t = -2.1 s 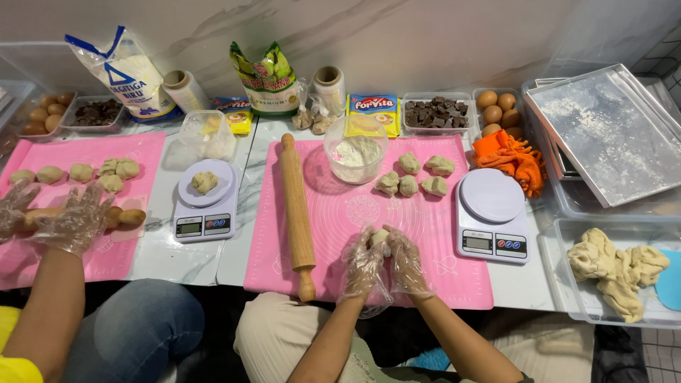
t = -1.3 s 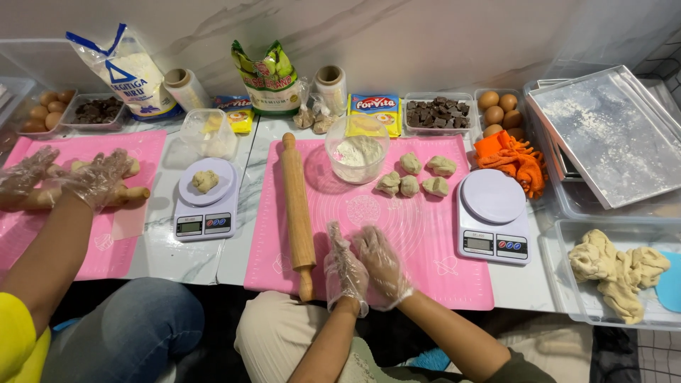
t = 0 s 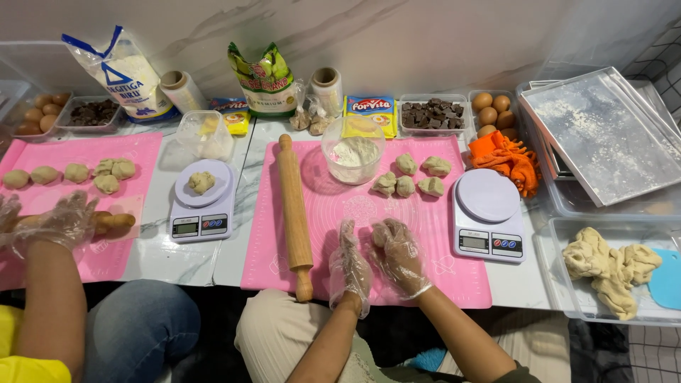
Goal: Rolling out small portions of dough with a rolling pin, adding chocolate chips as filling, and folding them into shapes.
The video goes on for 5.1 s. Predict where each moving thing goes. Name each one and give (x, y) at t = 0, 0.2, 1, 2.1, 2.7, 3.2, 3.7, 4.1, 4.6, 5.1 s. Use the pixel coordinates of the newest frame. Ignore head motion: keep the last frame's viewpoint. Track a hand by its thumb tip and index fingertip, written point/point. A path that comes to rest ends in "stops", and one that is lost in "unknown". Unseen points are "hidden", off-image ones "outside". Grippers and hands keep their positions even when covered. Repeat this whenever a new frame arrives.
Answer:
small round dough ball: (381, 236) (383, 235) hidden (378, 240) hidden hidden (398, 235) (398, 242) (391, 234) (386, 233)
left hand: (350, 240)/(355, 233) (357, 238)/(356, 226) (359, 238)/(378, 223) (345, 245)/(345, 218) (341, 238)/(346, 213) (348, 241)/(351, 218) (351, 241)/(355, 219) (401, 256)/(399, 243) (330, 232)/(340, 214) (331, 234)/(339, 217)
right hand: (368, 248)/(372, 224) (367, 242)/(373, 229) (371, 242)/(375, 248) (373, 231)/(374, 226) (366, 239)/(368, 227) (354, 238)/(356, 225) (412, 223)/(402, 205) (399, 233)/(395, 210) (381, 252)/(380, 229) (361, 237)/(355, 220)

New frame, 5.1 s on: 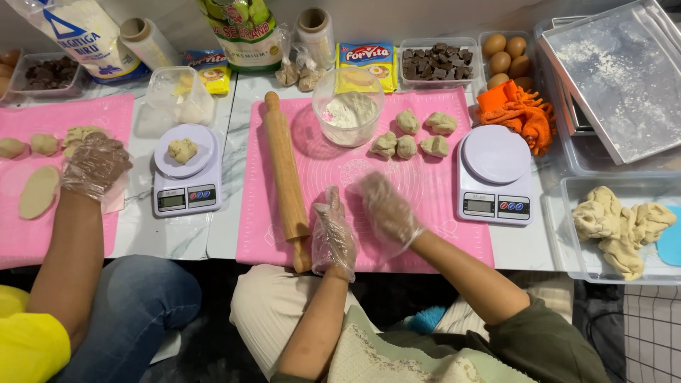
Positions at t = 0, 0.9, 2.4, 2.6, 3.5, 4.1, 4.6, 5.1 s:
small round dough ball: (386, 195) (374, 192) (385, 204) stops
left hand: (327, 200)/(334, 180) (344, 205)/(350, 183) (369, 214)/(367, 193) (385, 213)/(380, 195) (378, 209)/(373, 199) (384, 209)/(378, 196) (381, 205)/(380, 199) (378, 203)/(377, 188)
right hand: (359, 199)/(352, 182) (379, 192)/(369, 174) (377, 215)/(377, 193) (378, 221)/(377, 189) (381, 221)/(377, 196) (380, 208)/(375, 197) (378, 203)/(372, 197) (380, 192)/(380, 185)

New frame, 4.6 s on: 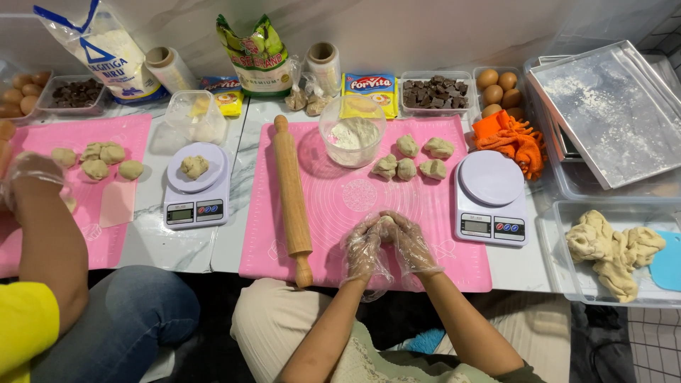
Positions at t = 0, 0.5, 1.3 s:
left hand: (383, 223)/(382, 217) (379, 221)/(378, 207) (362, 219)/(362, 219)
right hand: (380, 220)/(374, 215) (381, 210)/(382, 204) (368, 236)/(369, 219)

